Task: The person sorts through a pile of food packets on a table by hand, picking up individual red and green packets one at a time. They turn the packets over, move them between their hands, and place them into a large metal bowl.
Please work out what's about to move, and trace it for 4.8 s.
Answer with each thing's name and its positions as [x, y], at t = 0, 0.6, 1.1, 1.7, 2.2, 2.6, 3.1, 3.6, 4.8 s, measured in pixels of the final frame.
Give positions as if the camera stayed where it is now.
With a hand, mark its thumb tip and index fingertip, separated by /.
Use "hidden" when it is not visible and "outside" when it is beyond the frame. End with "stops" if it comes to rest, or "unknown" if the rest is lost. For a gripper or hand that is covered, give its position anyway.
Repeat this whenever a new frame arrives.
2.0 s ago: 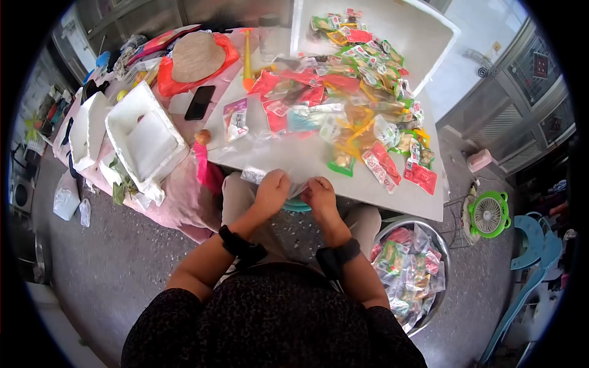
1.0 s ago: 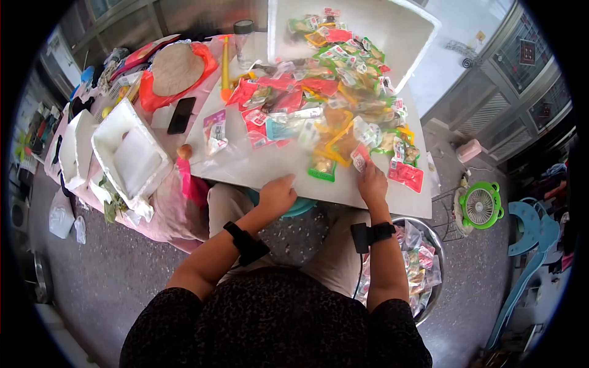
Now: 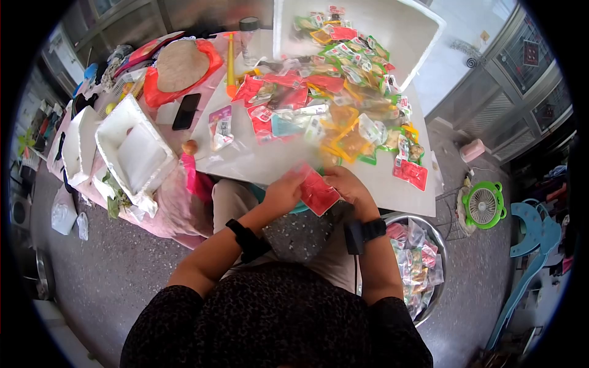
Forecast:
red food packet: [315, 189] [307, 181] [285, 156] [284, 154] [283, 154] stops
red food packet: [410, 174] [410, 174] [410, 174] [403, 174] [362, 187] [349, 191] [331, 185] [280, 171] [277, 174]
left hand: [299, 188]/[306, 175] [304, 198]/[312, 186] [299, 190]/[305, 180] [298, 189]/[301, 181] [298, 190]/[301, 182] [299, 190]/[300, 184] [309, 186]/[308, 182] [306, 192]/[304, 190] [252, 103]/[251, 104]
right hand: [323, 178]/[321, 176] [327, 185]/[325, 182] [311, 180]/[309, 175] [389, 177]/[397, 177] [370, 189]/[383, 182] [370, 189]/[372, 187] [347, 187]/[345, 184] [308, 189]/[304, 191] [316, 174]/[310, 172]

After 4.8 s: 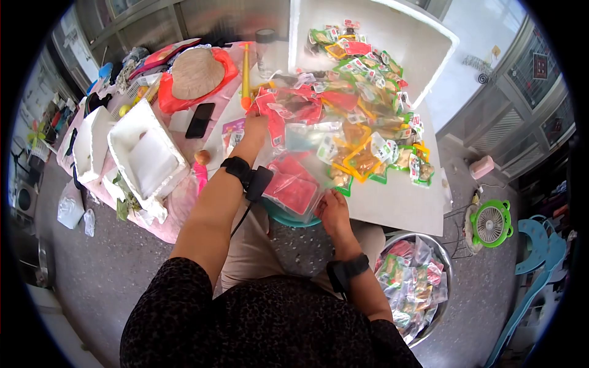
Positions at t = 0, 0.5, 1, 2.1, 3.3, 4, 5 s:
clear plastic zip bag: [294, 183] [302, 197] [289, 185] [289, 187] [288, 192] [367, 271] [411, 296]
red food packet: [289, 190] [294, 198] [280, 187] [278, 190] [268, 190] hidden hidden
red food packet: [275, 128] [301, 154] [357, 207] [328, 208] [293, 180] [316, 245] hidden
left hand: [266, 117]/[265, 118] [286, 160]/[285, 153] [314, 218]/[312, 196] [309, 211]/[309, 206] [290, 220]/[300, 208] [311, 229]/[317, 225] [270, 220]/[272, 218]
right hand: [327, 192]/[321, 190] [339, 194]/[341, 187] [372, 225]/[372, 216] [339, 212]/[335, 208] [311, 209]/[308, 212] [338, 246]/[344, 227] [417, 296]/[417, 297]

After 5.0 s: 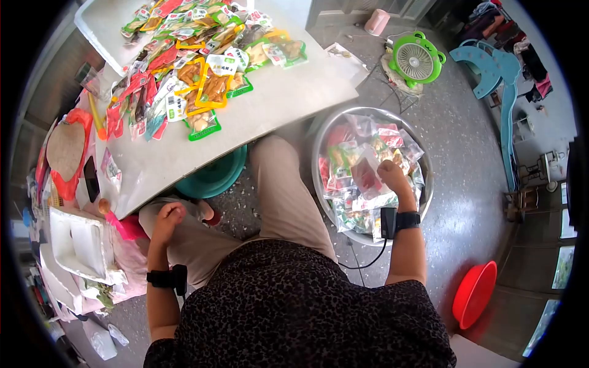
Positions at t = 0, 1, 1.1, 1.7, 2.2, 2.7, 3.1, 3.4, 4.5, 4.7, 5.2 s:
clear plastic zip bag: [368, 176] [386, 150] [371, 151] [367, 161] stops
clear plastic zip bag: hidden hidden hidden [83, 245] [83, 243] [136, 180] [150, 159] [159, 149] stops
yellow-edged food packet: [216, 84] [216, 84] [216, 84] [216, 84] [216, 84] [216, 84] [216, 84] [216, 84] [209, 115] [200, 123] [192, 134]
left hand: [177, 209]/[180, 205] [158, 215]/[160, 209] [143, 220]/[143, 213] [94, 254]/[94, 254] [85, 258]/[79, 254] [150, 211]/[134, 193] [154, 189]/[147, 180] [166, 178]/[163, 176] [176, 165]/[172, 161] [177, 167]/[173, 163] [177, 169]/[175, 166]
right hand: [379, 170]/[380, 171] [370, 153]/[370, 151] [349, 147]/[349, 143] [276, 153]/[275, 145] [257, 158]/[253, 149] [158, 191]/[158, 185] [164, 169]/[164, 170] [171, 163]/[172, 160] [227, 93]/[231, 84] [223, 108]/[222, 94] [225, 123]/[217, 121]

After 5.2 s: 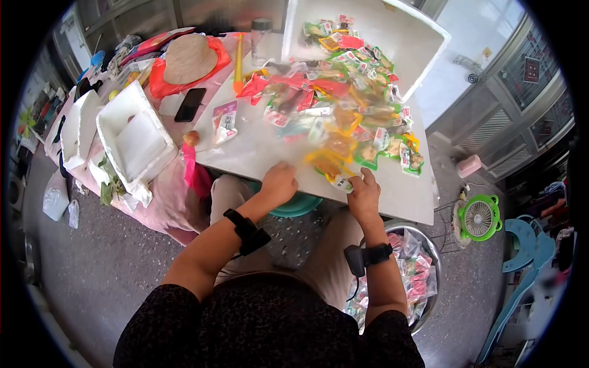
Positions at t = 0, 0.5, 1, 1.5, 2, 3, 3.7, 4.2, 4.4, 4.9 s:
yellow-edged food packet: [332, 170] [329, 184] [299, 178] [283, 155] [283, 151] [273, 148] stops
yellow-edged food packet: [334, 143] [334, 143] [334, 143] [334, 143] [334, 143] [335, 140] [333, 149] [326, 193] [331, 194] [326, 185]
left hand: [291, 179]/[291, 175] [294, 173]/[293, 171] [298, 180]/[298, 177] [293, 182]/[293, 179] [293, 176]/[294, 172] [294, 179]/[293, 176] [299, 178]/[293, 162] [298, 198]/[304, 191] [296, 192]/[298, 182] [297, 179]/[295, 177]
right hand: [359, 184]/[354, 177] [343, 191]/[341, 183] [316, 178]/[314, 171] [303, 175]/[301, 173] [303, 173]/[302, 174] [323, 142]/[325, 132] [358, 147]/[356, 132] [358, 194]/[342, 188] [349, 205]/[348, 191] [338, 195]/[341, 183]

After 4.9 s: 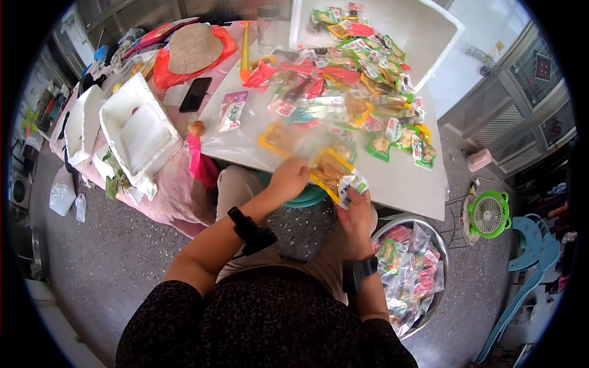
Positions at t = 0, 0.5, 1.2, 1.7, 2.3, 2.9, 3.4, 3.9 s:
clear plastic zip bag: [291, 145] [289, 150] [283, 147] [281, 143] [279, 149] [280, 149] [281, 150] [284, 152]
yellow-edged food packet: [337, 178] [299, 164] [279, 156] [280, 153] [276, 155] [276, 154] [275, 155] [273, 159]
yellow-edged food packet: [358, 109] [358, 109] [358, 109] [358, 105] [359, 165] [330, 180] [311, 171] [292, 151]
left hand: [306, 171]/[304, 169] [309, 178]/[307, 176] [304, 182]/[302, 179] [303, 184]/[302, 180] [301, 179]/[299, 175] [300, 178]/[298, 174] [303, 184]/[303, 180] [302, 186]/[304, 182]
right hand: [349, 188]/[352, 175] [319, 169]/[316, 164] [343, 154]/[343, 153] [363, 111]/[370, 109] [386, 171]/[383, 168] [355, 180]/[353, 181] [329, 168]/[327, 168] [313, 163]/[311, 163]

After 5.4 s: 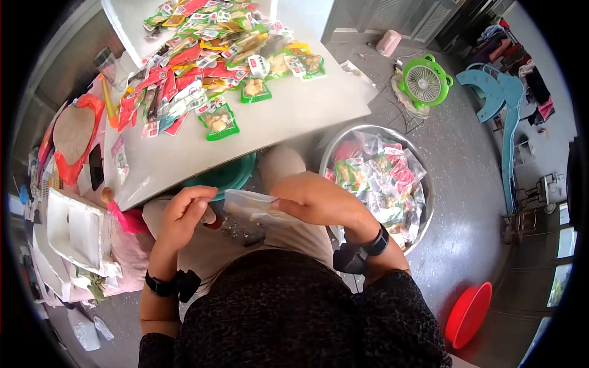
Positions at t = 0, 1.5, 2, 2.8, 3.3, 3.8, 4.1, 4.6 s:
clear plastic zip bag: [252, 207] [398, 211] [401, 216] stops
left hand: [204, 201]/[212, 193] [199, 206]/[202, 204] stops
right hand: [277, 205]/[283, 201] [391, 204]/[391, 204] outside outside outside outside outside outside

